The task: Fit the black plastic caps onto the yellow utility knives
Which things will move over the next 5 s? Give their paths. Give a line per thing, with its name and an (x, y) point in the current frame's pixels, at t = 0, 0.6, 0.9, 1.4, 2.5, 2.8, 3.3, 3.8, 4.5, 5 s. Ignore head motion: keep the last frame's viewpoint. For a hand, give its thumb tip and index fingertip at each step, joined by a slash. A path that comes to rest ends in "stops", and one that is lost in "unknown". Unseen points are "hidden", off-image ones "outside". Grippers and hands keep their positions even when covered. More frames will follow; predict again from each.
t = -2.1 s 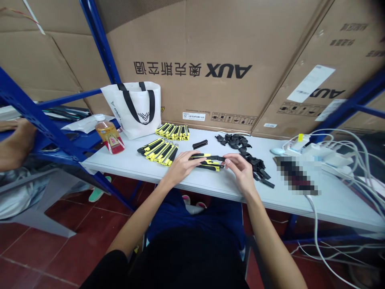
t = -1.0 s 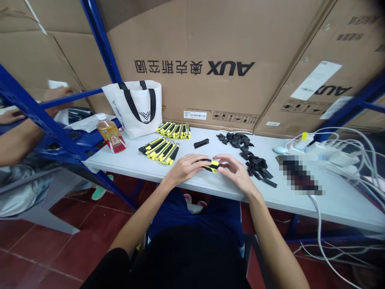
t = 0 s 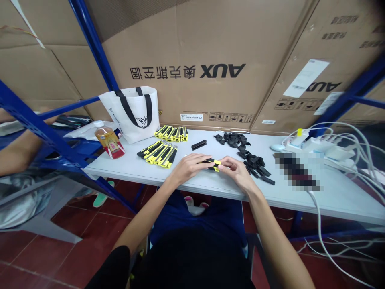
yellow and black utility knife: (208, 162) (202, 151) stops
yellow and black utility knife: (205, 163) (205, 163) (207, 163) (205, 164) (196, 159) (200, 161) (203, 165) (202, 158) stops
slim black plastic insert: hidden hidden (247, 168) (231, 164) (216, 160) (213, 165) hidden hidden hidden hidden
left hand: (203, 165)/(214, 165) (205, 155)/(210, 151) (209, 163)/(211, 158) (204, 169)/(209, 165) (196, 165)/(204, 162) (198, 168)/(207, 164) (204, 171)/(211, 166) (205, 165)/(211, 161) (191, 164)/(192, 159) (193, 163)/(194, 158)
right hand: (218, 166)/(218, 166) (248, 162)/(251, 166) (244, 171)/(248, 171) (231, 167)/(231, 166) (223, 160)/(224, 156) (220, 165)/(218, 156) (215, 167)/(210, 159) (223, 160)/(220, 156) (227, 165)/(221, 162) (227, 165)/(221, 161)

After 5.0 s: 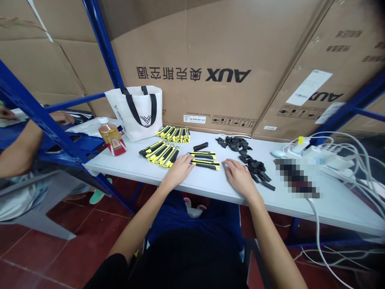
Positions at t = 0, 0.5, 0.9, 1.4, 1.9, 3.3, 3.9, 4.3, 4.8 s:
left hand: (194, 165)/(195, 159) (197, 167)/(193, 153) (197, 167)/(194, 159) (197, 167)/(194, 160) (197, 168)/(194, 160) (197, 168)/(194, 160) (197, 168)/(194, 160) (197, 167)/(194, 160) (197, 156)/(200, 153)
right hand: (228, 168)/(222, 164) (225, 169)/(221, 163) (216, 173)/(219, 162) (217, 172)/(219, 162) (217, 172)/(218, 162) (217, 172)/(218, 162) (217, 172)/(219, 162) (217, 172)/(219, 162) (230, 160)/(226, 152)

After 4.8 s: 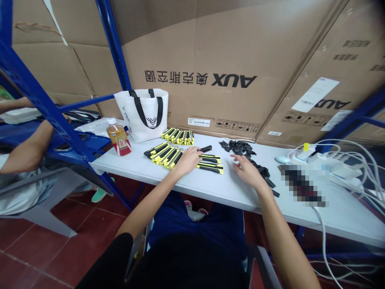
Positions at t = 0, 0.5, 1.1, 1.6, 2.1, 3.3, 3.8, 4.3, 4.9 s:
yellow and black utility knife: (208, 157) (206, 155) (201, 158) (202, 154) (203, 159) (193, 172) (196, 174) (201, 163) (208, 157)
black plastic cap: hidden hidden hidden hidden (237, 168) (214, 178) (216, 183) (223, 171) (223, 160)
left hand: (201, 159)/(204, 156) (202, 158)/(204, 152) (201, 164)/(197, 156) (198, 154)/(193, 156) (199, 158)/(196, 157) (196, 168)/(199, 175) (198, 172)/(202, 178) (206, 161)/(207, 158) (202, 167)/(202, 166)
right hand: (233, 164)/(229, 156) (225, 160)/(227, 158) (225, 157)/(228, 155) (233, 166)/(233, 167) (234, 168)/(232, 163) (212, 180)/(213, 193) (210, 186)/(205, 192) (220, 172)/(220, 183) (218, 159)/(230, 168)

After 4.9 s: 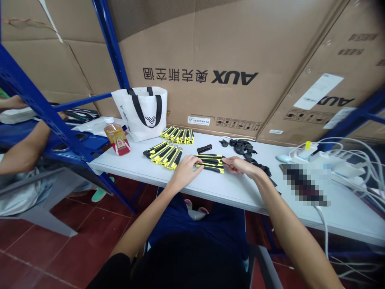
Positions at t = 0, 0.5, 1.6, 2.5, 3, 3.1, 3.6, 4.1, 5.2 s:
yellow and black utility knife: (209, 163) (209, 163) (207, 158) (191, 172) (189, 176) (189, 176) (189, 177) (193, 172) (208, 164)
black plastic cap: hidden (224, 143) (235, 164) (223, 179) (223, 179) (223, 179) (222, 181) (222, 175) hidden
left hand: (202, 166)/(202, 165) (202, 169)/(201, 165) (203, 159)/(201, 153) (195, 164)/(198, 171) (199, 169)/(198, 175) (198, 169)/(198, 176) (198, 171)/(199, 177) (197, 163)/(200, 170) (200, 169)/(199, 157)
right hand: (219, 158)/(231, 167) (225, 147)/(227, 144) (230, 165)/(229, 154) (219, 183)/(218, 172) (219, 181)/(216, 173) (219, 181)/(217, 172) (218, 184)/(215, 175) (220, 178)/(224, 175) (223, 169)/(223, 166)

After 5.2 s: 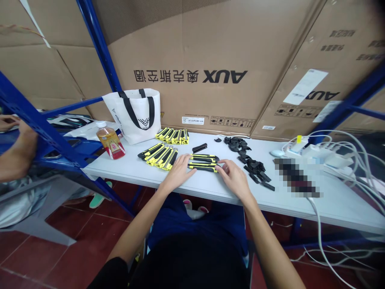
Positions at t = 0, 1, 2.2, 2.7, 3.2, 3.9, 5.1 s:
yellow and black utility knife: (203, 168) (203, 168) (203, 168) (203, 168) (203, 168) (203, 168) (207, 175)
left hand: (195, 169)/(193, 157) (181, 169)/(190, 160) (181, 169)/(191, 161) (182, 169)/(191, 161) (182, 169)/(191, 161) (181, 169)/(191, 161) (201, 176)/(200, 170)
right hand: (217, 168)/(218, 164) (229, 172)/(221, 164) (229, 172)/(222, 164) (229, 172)/(221, 164) (229, 172)/(221, 164) (228, 171)/(221, 163) (215, 179)/(217, 174)

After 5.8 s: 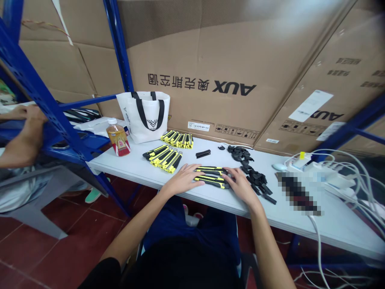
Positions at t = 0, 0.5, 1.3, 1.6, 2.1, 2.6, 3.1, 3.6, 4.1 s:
yellow and black utility knife: (210, 169) (220, 162) (193, 154) (195, 152) (192, 154) (193, 153) (189, 161) (191, 159) (194, 154)
black plastic cap: hidden (237, 168) (213, 144) (203, 133) (195, 134) (197, 135) stops
left hand: (204, 183)/(205, 175) (201, 168)/(199, 170) (196, 156)/(191, 162) (192, 155)/(188, 165) (194, 156)/(191, 163) (193, 156)/(193, 150) (181, 151)/(185, 165) (203, 165)/(194, 150) (196, 159)/(195, 153)
right hand: (224, 174)/(223, 170) (234, 170)/(239, 170) (234, 171)/(232, 172) (230, 174)/(228, 176) stops

